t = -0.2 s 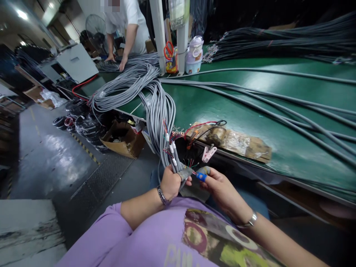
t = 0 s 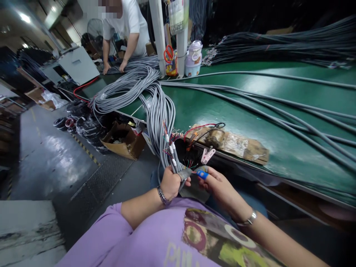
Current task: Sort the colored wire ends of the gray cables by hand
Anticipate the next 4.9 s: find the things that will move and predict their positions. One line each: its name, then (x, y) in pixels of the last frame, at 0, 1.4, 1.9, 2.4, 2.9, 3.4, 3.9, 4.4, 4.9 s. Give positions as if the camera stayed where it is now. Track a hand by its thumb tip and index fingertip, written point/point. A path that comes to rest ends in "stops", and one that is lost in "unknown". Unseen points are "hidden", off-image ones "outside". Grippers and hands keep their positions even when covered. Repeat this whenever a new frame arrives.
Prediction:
bunch of gray cables with colored wire ends: (175, 160) (189, 157) (190, 157) (188, 158) (186, 156) (187, 155) (183, 159) (185, 158) (181, 160)
left hand: (193, 169)/(188, 173) (206, 172)/(199, 172) (207, 173)/(200, 173) (206, 175)/(197, 176) (207, 167)/(200, 172) (207, 168)/(200, 172) (203, 172)/(194, 177) (206, 165)/(199, 171) (201, 170)/(192, 172)
right hand: (197, 171)/(199, 176) (214, 148)/(202, 154) (213, 148)/(202, 154) (214, 149)/(204, 156) (214, 149)/(200, 156) (213, 147)/(201, 153) (213, 149)/(205, 155) (211, 150)/(205, 156) (211, 149)/(206, 151)

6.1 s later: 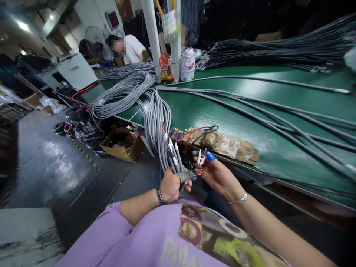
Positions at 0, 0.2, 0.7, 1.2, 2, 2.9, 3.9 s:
bunch of gray cables with colored wire ends: (176, 163) (179, 161) (180, 163) (177, 165) (181, 158) (183, 158) (182, 166)
left hand: (195, 172)/(188, 174) (198, 168)/(192, 173) (199, 169)/(195, 174) (195, 172)/(188, 175) (196, 172)/(193, 173) (197, 174)/(193, 174) (201, 176)/(196, 182)
right hand: (207, 151)/(199, 156) (209, 150)/(199, 156) (206, 150)/(198, 155) (213, 156)/(202, 161) (208, 150)/(198, 156) (212, 150)/(198, 157) (206, 168)/(200, 169)

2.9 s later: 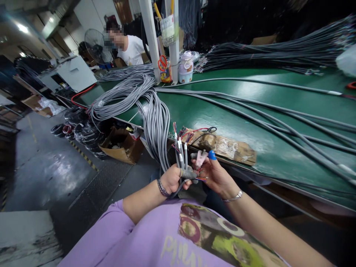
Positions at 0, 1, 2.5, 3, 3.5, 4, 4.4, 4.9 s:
bunch of gray cables with colored wire ends: (182, 159) (182, 167) (178, 168) (175, 169) (178, 168) (182, 163) stops
left hand: (196, 175)/(192, 175) (200, 177)/(195, 183) (195, 176)/(192, 185) (192, 179)/(191, 185) (195, 179)/(193, 185) (202, 174)/(201, 180) (202, 171)/(201, 178) (201, 174)/(201, 181)
right hand: (210, 151)/(197, 158) (205, 169)/(199, 170) (190, 170)/(194, 175) (194, 173)/(195, 178) (200, 165)/(198, 169) (207, 153)/(202, 164) (208, 152)/(196, 162) (212, 149)/(197, 157)

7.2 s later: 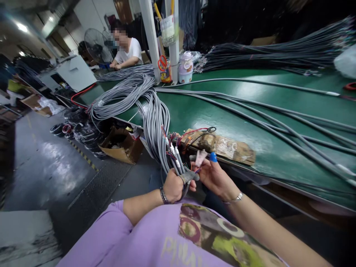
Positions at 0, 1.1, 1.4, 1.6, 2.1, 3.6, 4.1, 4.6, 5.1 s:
bunch of gray cables with colored wire ends: (177, 163) (180, 167) (181, 167) (181, 168) (178, 166) (178, 162) (180, 163) (179, 166) (185, 169)
left hand: (196, 171)/(195, 177) (196, 176)/(193, 183) (199, 177)/(196, 183) (199, 177)/(196, 181) (195, 175)/(194, 180) (198, 168)/(196, 174) (200, 169)/(198, 174) (197, 173)/(195, 179) (203, 182)/(196, 189)
right hand: (212, 153)/(196, 160) (199, 179)/(202, 181) (197, 171)/(195, 173) (192, 170)/(194, 174) (200, 170)/(202, 177) (209, 150)/(197, 157) (206, 149)/(195, 157) (207, 167)/(199, 173) (193, 177)/(196, 180)

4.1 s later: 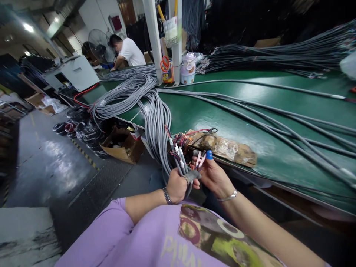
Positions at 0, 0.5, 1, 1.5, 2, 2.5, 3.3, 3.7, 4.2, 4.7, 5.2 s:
bunch of gray cables with colored wire ends: (181, 163) (179, 167) (185, 170) (178, 166) (184, 164) (180, 168) (177, 166) (176, 167) (181, 163) (180, 164) (175, 164)
left hand: (200, 170)/(198, 175) (197, 174)/(195, 180) (203, 183)/(196, 190) (198, 174)/(196, 180) (203, 173)/(201, 177) (197, 176)/(195, 183) (195, 175)/(193, 181) (195, 176)/(192, 181) (199, 169)/(198, 174) (199, 170)/(196, 176) (194, 167)/(193, 172)
right hand: (207, 151)/(195, 158) (207, 168)/(199, 174) (193, 177)/(196, 181) (212, 157)/(201, 164) (207, 153)/(194, 163) (200, 176)/(200, 180) (196, 176)/(196, 177) (205, 164)/(201, 169) (209, 155)/(199, 165) (209, 153)/(196, 159) (207, 152)/(197, 158)

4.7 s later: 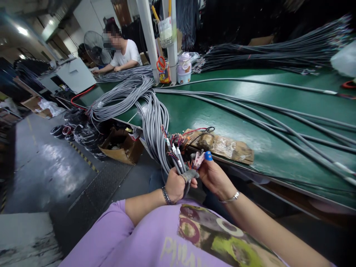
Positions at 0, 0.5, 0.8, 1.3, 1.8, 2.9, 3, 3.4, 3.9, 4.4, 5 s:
bunch of gray cables with colored wire ends: (179, 163) (174, 164) (177, 163) (176, 165) (177, 164) (171, 169) (178, 170) (177, 171) (180, 173) stops
left hand: (197, 169)/(195, 175) (193, 167)/(191, 171) (195, 166)/(194, 172) (194, 168)/(193, 174) (191, 172)/(195, 175) (188, 183)/(189, 175) (195, 186)/(194, 179) (195, 180)/(191, 184) (195, 186)/(190, 195) (193, 186)/(189, 194) (196, 186)/(190, 187)
right hand: (207, 151)/(195, 158) (205, 151)/(195, 158) (206, 150)/(195, 158) (210, 153)/(196, 158) (217, 167)/(206, 169) (186, 194)/(186, 198) (184, 196)/(185, 199) (194, 188)/(191, 185) (196, 183)/(197, 186) (196, 181)/(195, 184) (194, 182)/(194, 182)

